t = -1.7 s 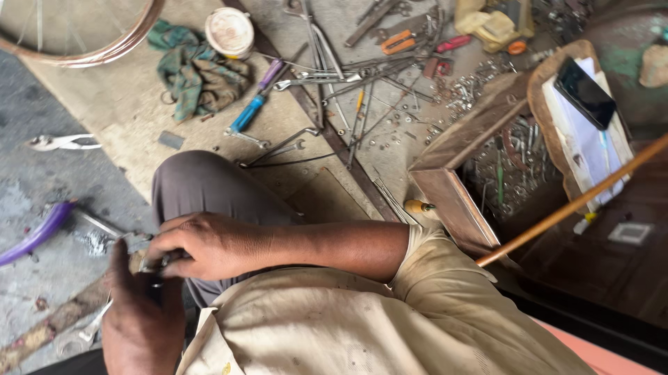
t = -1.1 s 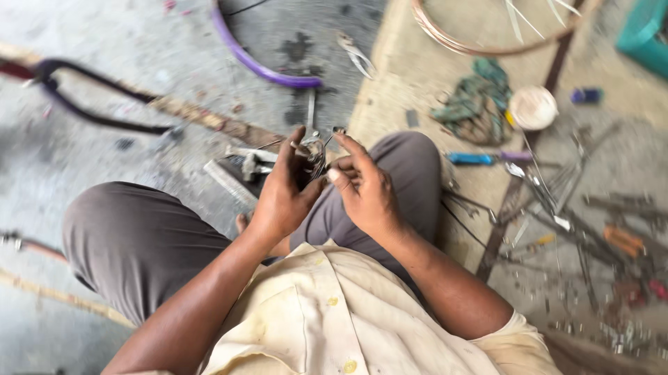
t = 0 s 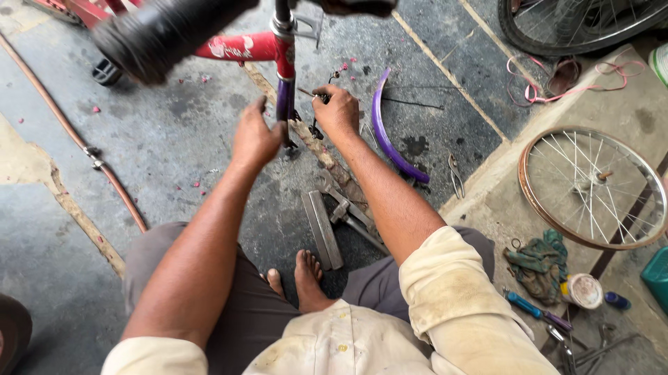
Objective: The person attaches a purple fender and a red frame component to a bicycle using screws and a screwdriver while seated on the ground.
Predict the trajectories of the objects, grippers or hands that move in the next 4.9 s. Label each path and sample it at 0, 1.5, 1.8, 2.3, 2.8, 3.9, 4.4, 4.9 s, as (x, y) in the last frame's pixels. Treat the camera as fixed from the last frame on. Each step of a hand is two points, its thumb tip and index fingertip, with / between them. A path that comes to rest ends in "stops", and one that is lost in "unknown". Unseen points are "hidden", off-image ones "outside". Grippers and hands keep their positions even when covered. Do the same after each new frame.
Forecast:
purple bicycle fender: (381, 136) (381, 136) (381, 136) (381, 136) (381, 136) (390, 120) (402, 168) (179, 161)
metal brake caliper: (320, 101) (308, 83) (301, 92) (299, 90) (299, 98) (306, 92) stops
red bicycle frame with handlebar and purple fork: (250, 47) (280, 55) (282, 63) (222, 48) (229, 48) (250, 50) stops
left hand: (281, 121)/(259, 93) (280, 104)/(270, 74) (280, 105)/(269, 74) (284, 104)/(275, 82) (286, 105)/(272, 92) (252, 125)/(239, 101) (358, 223)/(364, 155) (182, 193)/(171, 155)
right hand: (316, 97)/(316, 92) (300, 83)/(299, 71) (307, 83)/(313, 74) (301, 86)/(308, 71) (303, 91)/(303, 77) (411, 154)/(420, 140) (454, 189)/(448, 156) (343, 175)/(342, 145)

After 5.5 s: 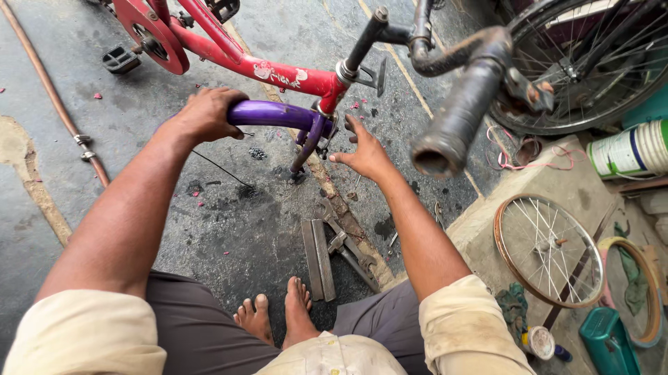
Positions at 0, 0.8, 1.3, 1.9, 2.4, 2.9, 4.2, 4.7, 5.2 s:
purple bicycle fender: (266, 114) (266, 112) (250, 115) (257, 112) (253, 107) (270, 122) (284, 122) (268, 122) (270, 122)
left hand: (242, 139)/(248, 101) (262, 135)/(269, 100) (263, 130)/(234, 91) (255, 124)/(241, 92) (236, 142)/(217, 147) (270, 172)/(271, 175) (287, 143)/(289, 112) stops
right hand: (330, 161)/(350, 113) (320, 149)/(340, 105) (325, 156)/(345, 103) (335, 149)/(347, 102) (340, 144)/(342, 103) (343, 142)/(335, 106) (315, 138)/(342, 113) stops

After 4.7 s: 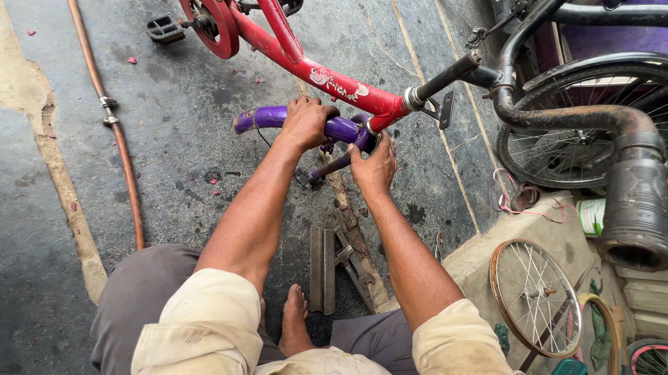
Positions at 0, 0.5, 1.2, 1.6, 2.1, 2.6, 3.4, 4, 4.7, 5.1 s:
purple bicycle fender: (311, 123) (313, 123) (333, 131) (338, 133) hidden hidden hidden hidden hidden hidden
small metal nuts and washers: hidden hidden hidden hidden hidden hidden hidden hidden (441, 346) (417, 329)
left hand: (327, 140)/(335, 116) (327, 144)/(335, 116) (332, 156)/(339, 110) (322, 158)/(322, 126) (304, 218)/(304, 199) (304, 219)/(301, 205) (317, 238)/(316, 223) (359, 265)/(357, 253) (444, 348)/(442, 343) (420, 327)/(417, 325)
right hand: (351, 148)/(384, 130) (348, 151)/(384, 132) (392, 167)/(412, 153) (488, 322)/(494, 317) outside outside outside outside/(426, 370) (439, 349)/(445, 347) outside

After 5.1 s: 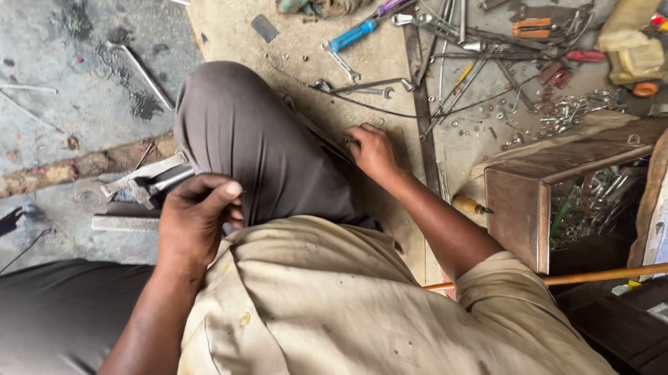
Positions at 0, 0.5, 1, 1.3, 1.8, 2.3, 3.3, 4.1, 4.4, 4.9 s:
small metal nuts and washers: (234, 192) (243, 191) (244, 183) (244, 186) (245, 187) (243, 187) (197, 205) (134, 221) (151, 223) (189, 222)
thin brown square sheet: (378, 182) (378, 182) (381, 170) (375, 179) (375, 179) (375, 179) (375, 179) (375, 179) (366, 180) (379, 201)
left hand: (232, 186)/(231, 185) (241, 191)/(239, 185) (237, 184)/(237, 181) (236, 188)/(236, 184) (239, 188)/(239, 185) (238, 191)/(237, 184) (196, 209)/(200, 210) (129, 230)/(130, 233) (147, 229)/(150, 234) (184, 231)/(186, 233)
right hand: (353, 141)/(349, 127) (396, 140)/(408, 124) (379, 181)/(385, 171) (396, 136)/(400, 126) (383, 130)/(388, 124) (370, 126)/(374, 115) (379, 95)/(385, 91) (384, 163)/(389, 158) (367, 199)/(361, 190) (395, 157)/(401, 154)

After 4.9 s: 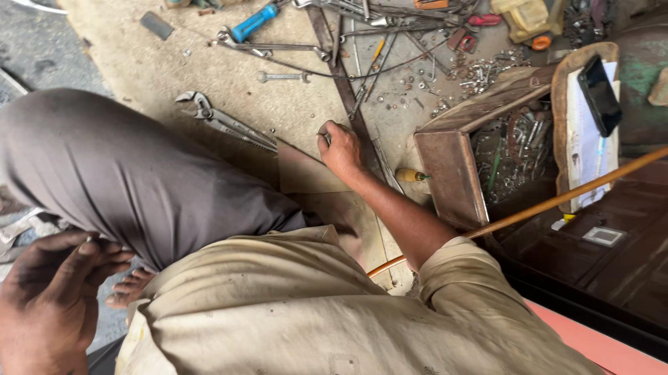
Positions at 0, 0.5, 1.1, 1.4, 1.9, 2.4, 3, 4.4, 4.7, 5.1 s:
small metal nuts and washers: (90, 241) (110, 221) (123, 216) (117, 224) (128, 221) (247, 98) (197, 183) (207, 186) stops
left hand: (85, 251)/(87, 253) (106, 228)/(111, 222) (120, 221)/(125, 215) (115, 232)/(118, 224) (126, 225)/(132, 219) (142, 216)/(146, 210) (198, 208)/(176, 193) (203, 203)/(189, 196) (203, 205)/(187, 194) (202, 200)/(197, 197)
right hand: (322, 134)/(326, 131) (389, 107)/(395, 106) (320, 57)/(321, 47) outside (328, 7)/outside (261, 89)/(233, 82) (213, 179)/(178, 164) (216, 178)/(182, 158) (218, 186)/(187, 154) (222, 189)/(192, 162)

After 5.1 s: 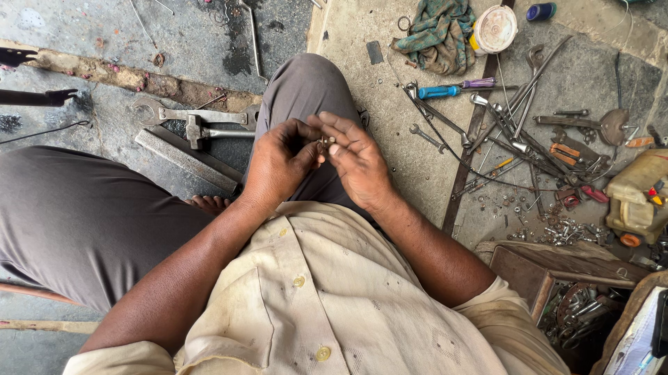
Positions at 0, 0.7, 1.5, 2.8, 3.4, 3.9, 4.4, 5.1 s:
small metal nuts and washers: (326, 143) (324, 143) (316, 155) (269, 131) (220, 140) (191, 140) hidden hidden
left hand: (317, 146)/(315, 142) (317, 147)/(314, 145) (310, 159)/(308, 155) (265, 133)/(264, 128) (210, 136)/(209, 137) (183, 139)/(181, 138) (197, 126)/(194, 125) (194, 117)/(188, 118)
right hand: (332, 148)/(323, 117) (332, 145)/(334, 133) (323, 146)/(330, 149) (410, 168)/(410, 161) (422, 131)/(424, 124) (413, 121)/(414, 118) (440, 114)/(440, 112) (622, 172)/(644, 180)

